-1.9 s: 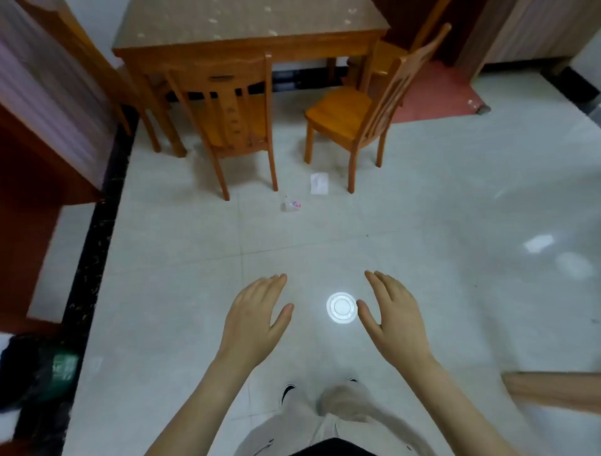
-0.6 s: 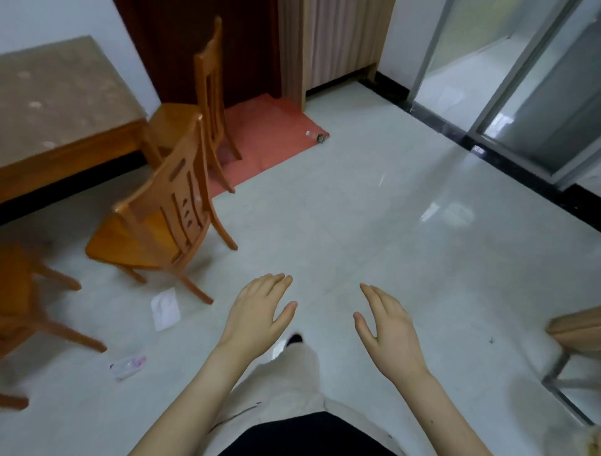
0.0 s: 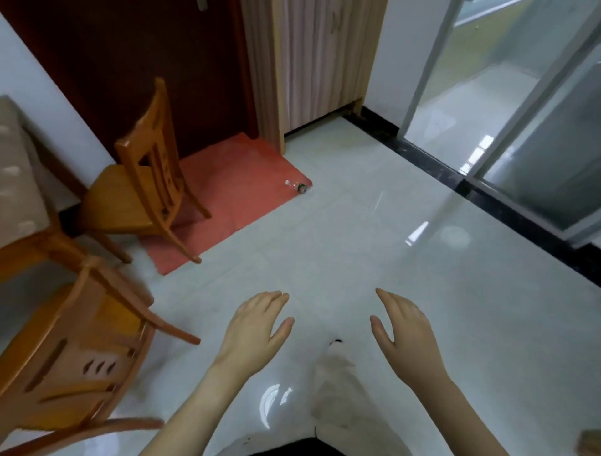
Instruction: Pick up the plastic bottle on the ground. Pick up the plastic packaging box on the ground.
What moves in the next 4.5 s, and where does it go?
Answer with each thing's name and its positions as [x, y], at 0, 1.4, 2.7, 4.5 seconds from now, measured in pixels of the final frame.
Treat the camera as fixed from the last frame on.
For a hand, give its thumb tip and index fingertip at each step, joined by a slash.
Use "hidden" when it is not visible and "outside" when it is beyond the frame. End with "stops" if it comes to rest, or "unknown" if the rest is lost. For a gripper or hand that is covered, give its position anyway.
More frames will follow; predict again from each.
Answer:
clear plastic bottle with green label: [298, 187] [298, 187] [297, 171] [284, 54]
left hand: [290, 318]/[285, 300] [287, 92]/[283, 95] [284, 169]/[281, 170] [303, 69]/[289, 74]
right hand: [375, 315]/[377, 294] [319, 91]/[320, 91] [300, 175]/[305, 172] [304, 54]/[289, 53]

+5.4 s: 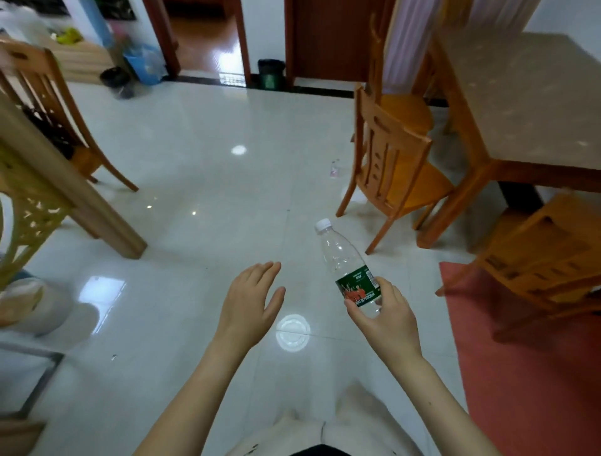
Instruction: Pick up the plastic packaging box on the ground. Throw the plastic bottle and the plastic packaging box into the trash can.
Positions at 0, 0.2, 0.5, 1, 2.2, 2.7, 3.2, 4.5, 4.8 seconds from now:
clear plastic bottle with green label: [349, 268] [320, 242] [293, 180] [285, 117] [347, 53] [348, 105] [343, 154] [348, 101] [347, 62]
clear plastic packaging box with pink label: [334, 169] [334, 169] [334, 169] [334, 169] [334, 169] [334, 169] [334, 169] [332, 114] [331, 71]
left hand: [280, 286]/[277, 267] [258, 266]/[255, 252] [245, 197]/[242, 191] [245, 126]/[244, 125] [314, 49]/[317, 53] [327, 102]/[331, 101] [331, 151]/[334, 149] [335, 102]/[334, 103] [330, 57]/[330, 58]
right hand: [348, 301]/[366, 281] [319, 267]/[334, 251] [293, 195]/[306, 184] [282, 125]/[293, 119] [338, 56]/[346, 58] [340, 108]/[346, 113] [337, 156]/[342, 160] [341, 102]/[347, 109] [339, 64]/[347, 68]

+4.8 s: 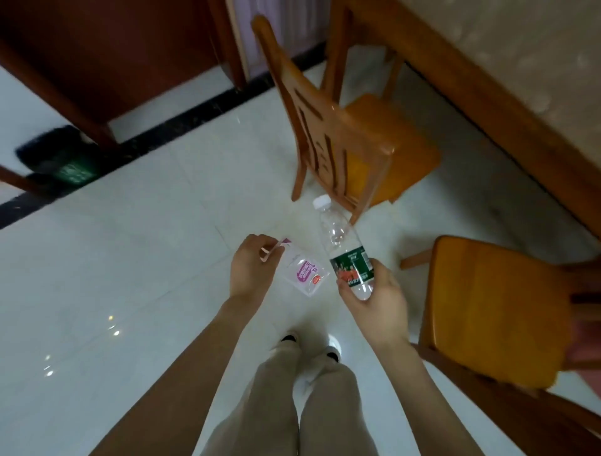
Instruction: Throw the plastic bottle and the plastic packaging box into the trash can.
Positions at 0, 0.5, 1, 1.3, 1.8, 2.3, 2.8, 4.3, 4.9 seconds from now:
clear plastic bottle with green label: [345, 249] [305, 239] [125, 270] outside outside outside outside [64, 133] [56, 140]
clear plastic packaging box with pink label: [300, 267] [221, 294] [40, 391] outside outside outside outside [36, 144] hidden
left hand: [280, 246]/[279, 246] [168, 289]/[169, 294] outside outside outside outside outside [17, 141]/[18, 143] [23, 153]/[15, 150]
right hand: [341, 282]/[359, 268] [307, 309]/[326, 262] [111, 352]/[133, 298] outside outside outside outside [49, 137]/[58, 129] [43, 141]/[50, 133]

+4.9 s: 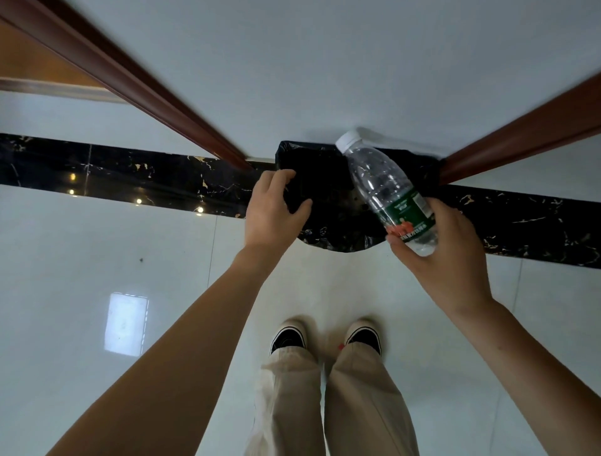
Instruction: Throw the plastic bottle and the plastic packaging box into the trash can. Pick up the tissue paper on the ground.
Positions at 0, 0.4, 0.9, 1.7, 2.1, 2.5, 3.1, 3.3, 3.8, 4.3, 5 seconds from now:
clear plastic bottle with green label: [388, 195] [344, 186] [355, 194] [355, 194] [355, 194] hidden hidden hidden hidden hidden hidden
left hand: [307, 200]/[293, 175] [297, 219]/[278, 184] [295, 218]/[278, 184] unknown
right hand: [387, 239]/[411, 210] [357, 220]/[374, 184] [353, 205]/[371, 167] unknown

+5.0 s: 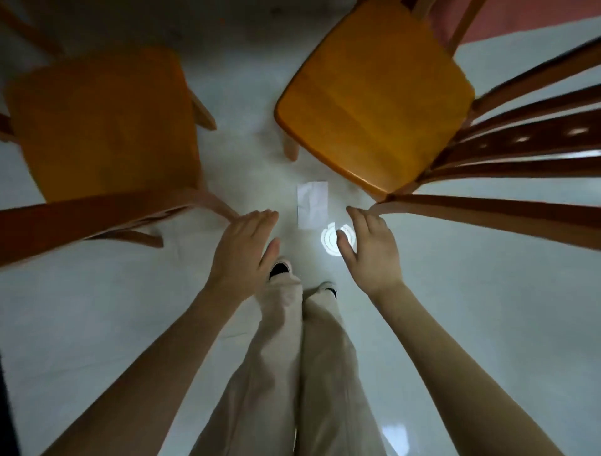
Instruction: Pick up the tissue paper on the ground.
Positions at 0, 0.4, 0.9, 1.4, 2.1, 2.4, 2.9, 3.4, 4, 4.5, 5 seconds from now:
white tissue sheet: [313, 205] [313, 205] [308, 209] [314, 210] [336, 290] outside outside outside outside outside outside
left hand: [276, 238]/[273, 216] [286, 214]/[285, 204] [278, 216]/[278, 209] [281, 212]/[279, 201] outside outside outside outside outside outside outside
right hand: [344, 230]/[352, 213] [312, 215]/[317, 203] [305, 211]/[305, 205] [316, 209]/[316, 204] [383, 328]/[368, 265] outside/[210, 445] outside outside outside outside outside

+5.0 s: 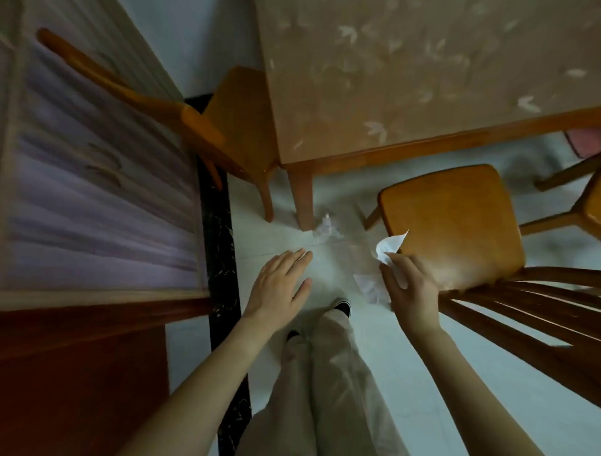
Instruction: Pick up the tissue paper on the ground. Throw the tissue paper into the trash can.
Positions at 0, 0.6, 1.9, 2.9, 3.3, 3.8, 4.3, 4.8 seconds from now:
white tissue sheet: [377, 268] [350, 244] [370, 223] [351, 93] [139, 442] outside outside outside
crumpled thin white tissue: [327, 228] [327, 228] [341, 228] [241, 142] outside outside outside outside
left hand: [309, 278]/[309, 255] [328, 240]/[329, 227] [340, 237]/[345, 216] [251, 145]/[200, 63] outside outside outside outside
right hand: [386, 267]/[388, 258] [352, 245]/[354, 241] [375, 223]/[378, 220] [368, 61]/[360, 43] [140, 415]/[138, 405] outside outside outside

